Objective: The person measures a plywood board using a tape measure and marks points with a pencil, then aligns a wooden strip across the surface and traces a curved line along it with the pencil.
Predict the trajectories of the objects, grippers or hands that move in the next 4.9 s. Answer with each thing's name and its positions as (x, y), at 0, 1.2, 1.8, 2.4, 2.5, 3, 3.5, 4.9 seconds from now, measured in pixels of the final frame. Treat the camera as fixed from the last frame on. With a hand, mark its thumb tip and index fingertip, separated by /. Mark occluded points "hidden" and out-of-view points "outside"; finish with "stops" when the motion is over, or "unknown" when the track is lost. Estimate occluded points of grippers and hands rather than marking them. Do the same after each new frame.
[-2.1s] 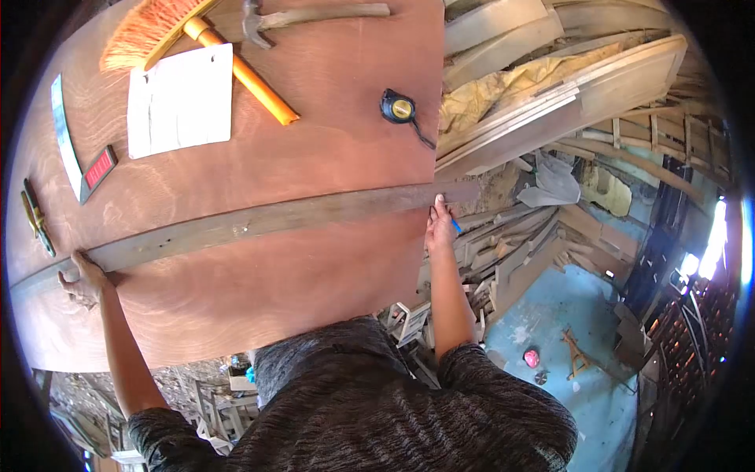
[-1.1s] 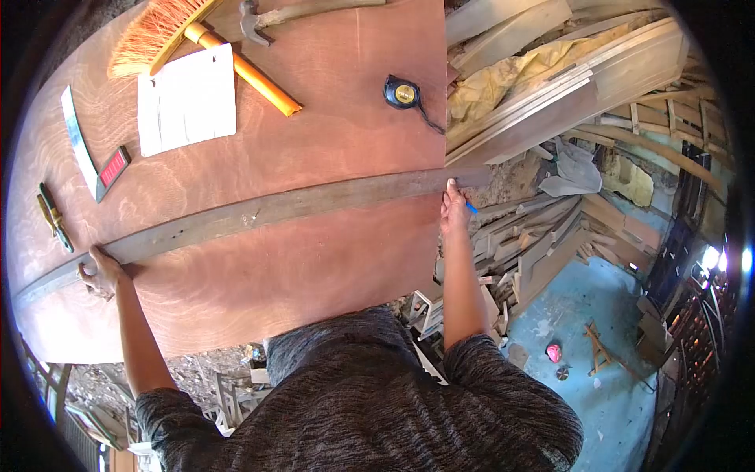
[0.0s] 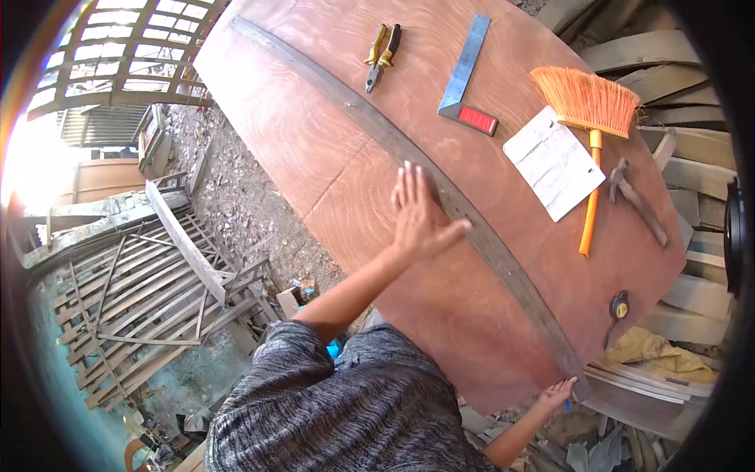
long wooden strip: (446, 195) (445, 193) (446, 193) (446, 193) (447, 193) hidden hidden (461, 212)
blue pencil: (567, 404) (451, 153) (427, 136) (429, 148) (431, 149) (479, 191) (503, 223) (576, 331)
left hand: (465, 224)/(415, 168) (477, 241)/(428, 176) unknown
right hand: (577, 379)/(573, 377) (431, 147)/(432, 138) (413, 134)/(416, 132) (419, 143)/(421, 140) (420, 146)/(424, 144) (463, 186)/(469, 184) (492, 219)/(497, 217) (567, 328)/(571, 327)

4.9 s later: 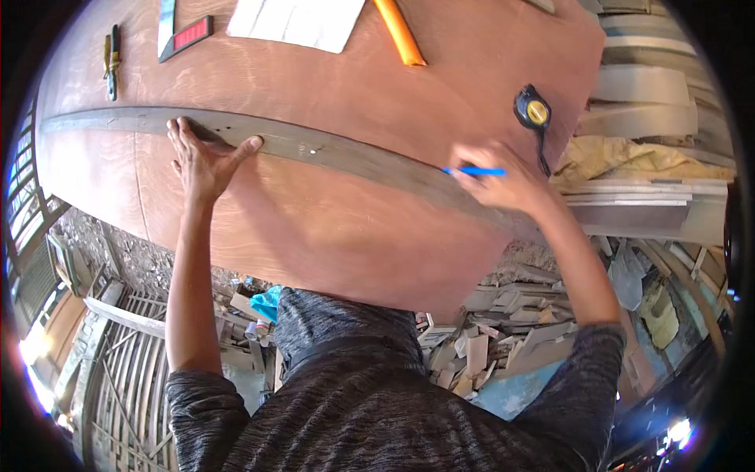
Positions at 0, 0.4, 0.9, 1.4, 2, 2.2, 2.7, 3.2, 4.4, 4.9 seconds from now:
long wooden strip: (230, 129) (232, 129) (230, 131) (225, 132) (222, 132) (223, 133) (224, 133) (231, 130) (206, 130) (229, 129)
blue pencil: (475, 171) (512, 190) (525, 204) (559, 219) (560, 230) (560, 227) (559, 225) (530, 200) (155, 96) (446, 160)
left hand: (257, 144)/(176, 121) (251, 143)/(179, 119) (237, 142)/(179, 118) (233, 141)/(174, 119) (230, 140)/(177, 116) (231, 140)/(177, 117) (232, 142)/(175, 120) (257, 140)/(208, 112) (247, 145)/(168, 127) (254, 144)/(177, 121)
right hand: (457, 174)/(463, 170) (499, 194)/(503, 191) (513, 204)/(517, 201) (546, 221)/(549, 216) (549, 227)/(551, 220) (548, 224)/(550, 218) (549, 223)/(551, 217) (514, 194)/(516, 193) (146, 105)/(152, 98) (436, 164)/(440, 157)

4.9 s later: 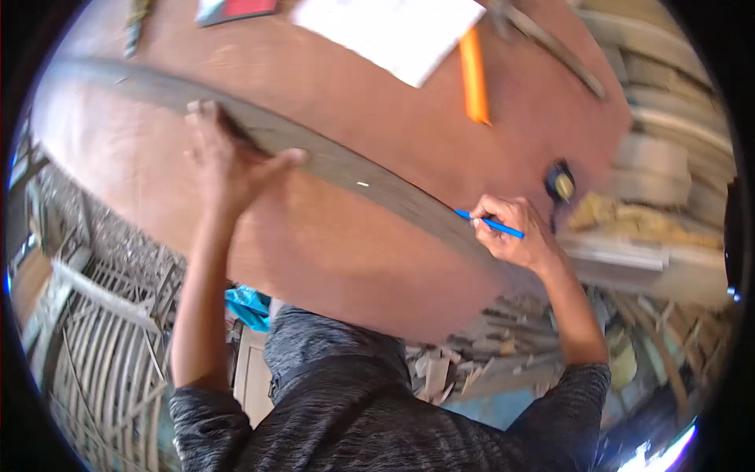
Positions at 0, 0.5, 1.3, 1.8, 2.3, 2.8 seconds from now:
long wooden strip: (267, 131) (263, 132) (353, 187) (271, 224) (182, 269) (120, 247)
blue pencil: (490, 223) (551, 276) (543, 294) (520, 331) (474, 394) (421, 403)
left hand: (293, 156)/(206, 105) (277, 148)/(207, 100) (255, 151)/(194, 122) (187, 183)/(187, 171) (141, 227)/(159, 203) (90, 229)/(103, 212)
right hand: (480, 225)/(484, 218) (545, 275)/(548, 271) (526, 295)/(537, 294) (499, 335)/(513, 331) (449, 393)/(470, 388) (398, 401)/(415, 398)

